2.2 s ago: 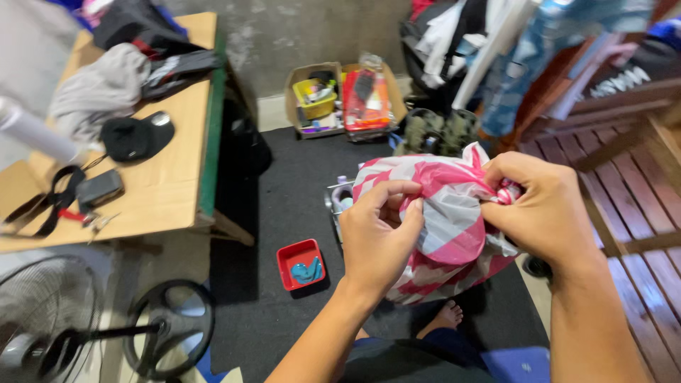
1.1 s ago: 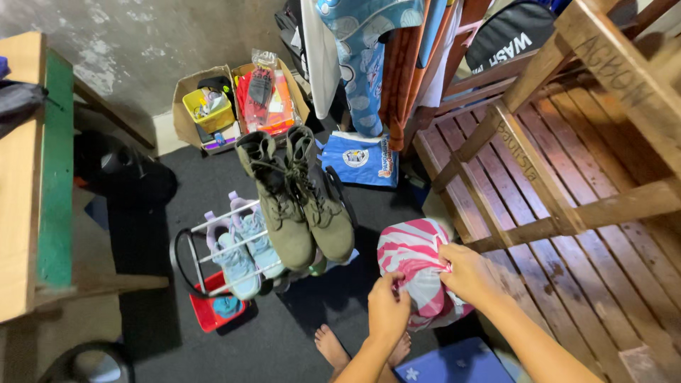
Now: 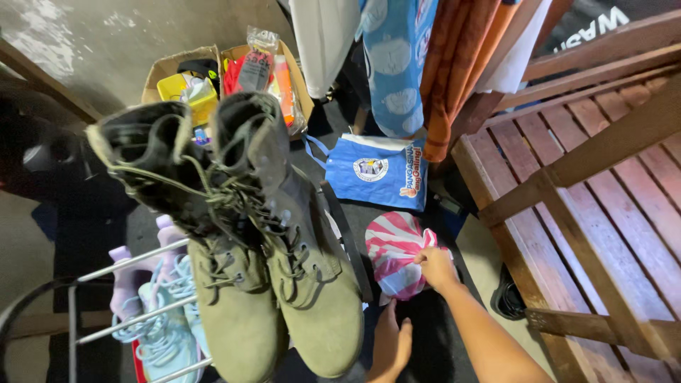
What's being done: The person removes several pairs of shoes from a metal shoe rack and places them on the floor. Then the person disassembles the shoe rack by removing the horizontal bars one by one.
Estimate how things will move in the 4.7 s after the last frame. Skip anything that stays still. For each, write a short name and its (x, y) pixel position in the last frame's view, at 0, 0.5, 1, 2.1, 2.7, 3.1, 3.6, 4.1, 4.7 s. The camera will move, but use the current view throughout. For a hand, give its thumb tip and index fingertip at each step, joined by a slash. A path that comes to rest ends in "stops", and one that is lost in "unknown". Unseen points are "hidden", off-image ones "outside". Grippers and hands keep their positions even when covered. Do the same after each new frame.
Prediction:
pair of olive green boots: (245, 239) (245, 239) (249, 288) (220, 355) outside (483, 381) (468, 332) (441, 317) (441, 317)
metal shoe rack: (181, 298) (181, 298) (181, 298) (181, 298) (181, 298) (181, 298) (181, 298) (181, 298) (249, 291)
left hand: (407, 319)/(392, 297) (430, 337)/(418, 291) (124, 191)/(64, 178) unknown
right hand: (424, 262)/(417, 259) (411, 259)/(412, 251) (214, 207)/(242, 178) outside outside outside (511, 337)/(519, 337) (448, 330)/(442, 319) (349, 250)/(352, 246)

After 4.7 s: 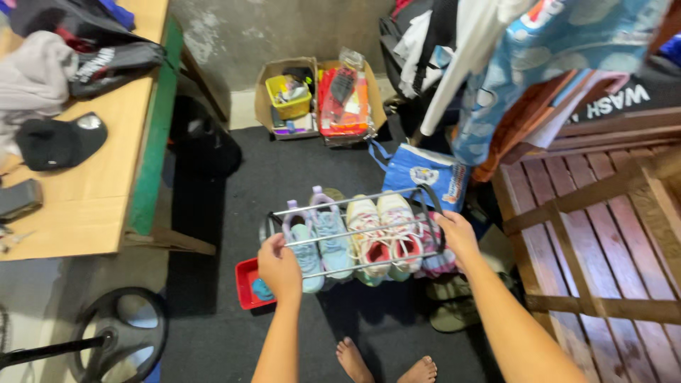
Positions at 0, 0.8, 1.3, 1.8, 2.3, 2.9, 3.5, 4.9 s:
metal shoe rack: (356, 236) (361, 240) (332, 205) (293, 189) (290, 180) stops
pair of white and red sneakers: (383, 236) (383, 236) (383, 236) (383, 236) (383, 236) (383, 236) (326, 183) (341, 191)
left hand: (283, 248)/(278, 236) (267, 236)/(276, 249) (228, 202)/(237, 214) (205, 218)/(212, 221) (211, 204)/(219, 212) (270, 199)/(267, 187) (287, 205)/(290, 192) (300, 198)/(302, 182)
right hand: (438, 219)/(436, 218) (433, 199)/(433, 213) (398, 150)/(396, 160) (338, 139)/(340, 136) (339, 131)/(340, 113) (339, 208)/(322, 180) (331, 215)/(327, 197) (348, 232)/(346, 219)

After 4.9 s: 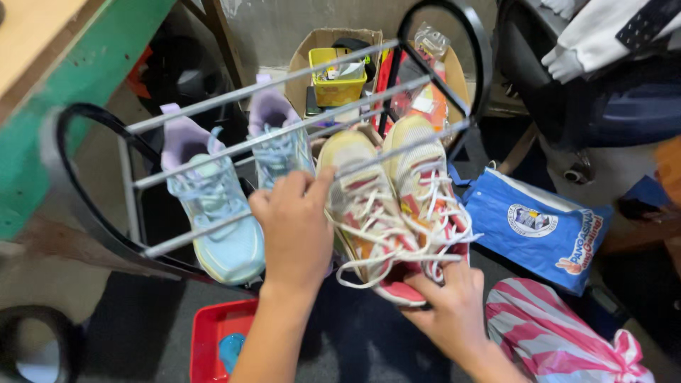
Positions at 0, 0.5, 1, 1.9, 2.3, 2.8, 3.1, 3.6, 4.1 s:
pair of white and red sneakers: (399, 213) (444, 324) (483, 293) (486, 270) stops
light blue and lilac sneaker: (211, 202) (211, 202) (211, 202) (211, 202) (211, 202) (222, 196) (218, 196) (233, 201) (240, 214)
light blue and lilac sneaker: (279, 144) (279, 144) (279, 144) (279, 144) (279, 144) (299, 147) (296, 143) (298, 159) (318, 172)
left hand: (320, 204)/(334, 167) (360, 245)/(378, 220) (409, 320)/(416, 309) (331, 286)/(333, 272) (256, 266)/(223, 247) (227, 263)/(218, 258) (233, 255)/(235, 242) (250, 251)/(244, 254) (227, 266)/(257, 240)
right hand: (404, 305)/(408, 275) outside/(456, 380) (474, 328)/(481, 311) (389, 247)/(397, 232) (276, 247)/(304, 195) (270, 232)/(311, 174) (274, 229)/(308, 171) (294, 241)/(316, 190) (335, 223)/(351, 201)

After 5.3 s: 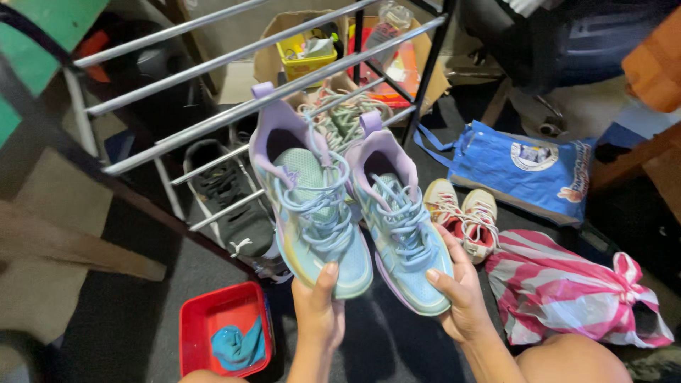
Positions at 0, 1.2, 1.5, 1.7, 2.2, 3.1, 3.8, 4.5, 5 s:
light blue and lilac sneaker: (314, 202) (478, 185) (460, 192) (460, 192) (475, 195) (489, 212) stops
light blue and lilac sneaker: (399, 218) (517, 203) (508, 213) (520, 222) (517, 225) (523, 227) stops
green and pink sneaker: (326, 151) (326, 151) (326, 151) (326, 151) (326, 151) (326, 151) (326, 151) (317, 157) (327, 181)
green and pink sneaker: (356, 117) (356, 117) (356, 117) (356, 117) (356, 117) (356, 117) (356, 117) (358, 138) (373, 164)
left hand: (331, 268)/(327, 239) (470, 212)/(467, 207) (467, 220)/(450, 210) (466, 217)/(451, 212) (470, 223)/(451, 210) (469, 222)/(451, 212) (329, 205)/(338, 197) (338, 189)/(329, 185) (345, 222)/(341, 214)
right hand: (429, 272)/(430, 226) (523, 231)/(524, 225) (502, 239)/(503, 234) (511, 245)/(504, 245) (515, 240)/(507, 238) (502, 234)/(500, 234) (408, 176)/(394, 179) (380, 166)/(384, 168) (398, 203)/(397, 198)

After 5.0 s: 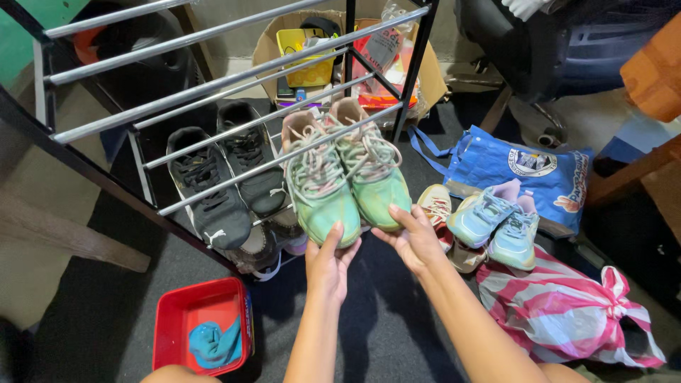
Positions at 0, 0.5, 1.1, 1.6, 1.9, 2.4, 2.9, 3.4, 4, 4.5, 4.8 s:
green and pink sneaker: (318, 183) (350, 229) (525, 219) (561, 222) (541, 239) (533, 242) stops
green and pink sneaker: (369, 165) (401, 216) (568, 250) (590, 261) (580, 271) stops
black Puma sneaker: (208, 189) (208, 189) (208, 189) (208, 189) (208, 189) (208, 189) (208, 189) (208, 189) (208, 189) (210, 195) (219, 211)
black Puma sneaker: (253, 160) (253, 160) (253, 160) (253, 160) (253, 160) (253, 160) (253, 160) (253, 160) (253, 160) (259, 163) (273, 184)
left hand: (337, 227)/(334, 218) (370, 292)/(360, 275) (499, 266)/(492, 256) (520, 260)/(517, 252) (501, 267)/(492, 258) (519, 266)/(512, 248) (479, 251)/(472, 245) (347, 240)/(348, 232) (224, 269)/(234, 258) (226, 239)/(236, 238) (235, 254)/(238, 249)
right hand: (395, 208)/(395, 203) (424, 276)/(420, 250) (538, 300)/(545, 284) (560, 298)/(565, 295) (538, 297)/(544, 296) (540, 289)/(543, 284) (505, 279)/(489, 272) (394, 236)/(383, 235) (300, 220)/(302, 220) (269, 193)/(293, 175) (285, 214)/(292, 206)

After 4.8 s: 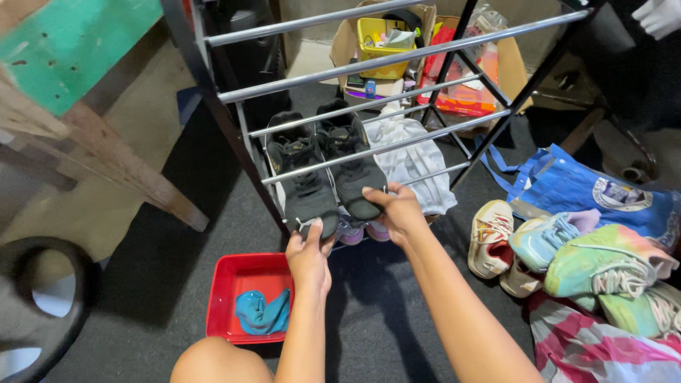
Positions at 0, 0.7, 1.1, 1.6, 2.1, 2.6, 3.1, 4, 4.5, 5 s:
black Puma sneaker: (301, 179) (392, 226) (492, 237) (634, 264) (605, 251) (610, 262) stops
black Puma sneaker: (351, 162) (444, 224) (539, 259) (657, 319) (635, 316) (642, 327) stops
shoes in clear plastic bag: (347, 220) (347, 220) (347, 220) (347, 220) (347, 220) (347, 220) (347, 220) (308, 202) (319, 229) (396, 296)
left hand: (315, 221)/(316, 217) (403, 284)/(401, 269) (490, 291)/(487, 283) (599, 285)/(585, 286) (586, 275)/(564, 264) (533, 265)/(523, 254) (401, 250)/(394, 244) (305, 236)/(306, 241) (313, 276)/(315, 274) (380, 351)/(376, 336)
right hand: (367, 191)/(370, 185) (460, 272)/(466, 250) (556, 308)/(562, 291) (653, 336)/(665, 332) (635, 329)/(645, 335) (533, 298)/(530, 285) (429, 255)/(432, 247) (344, 220)/(350, 225) (357, 256)/(354, 249) (439, 338)/(435, 313)

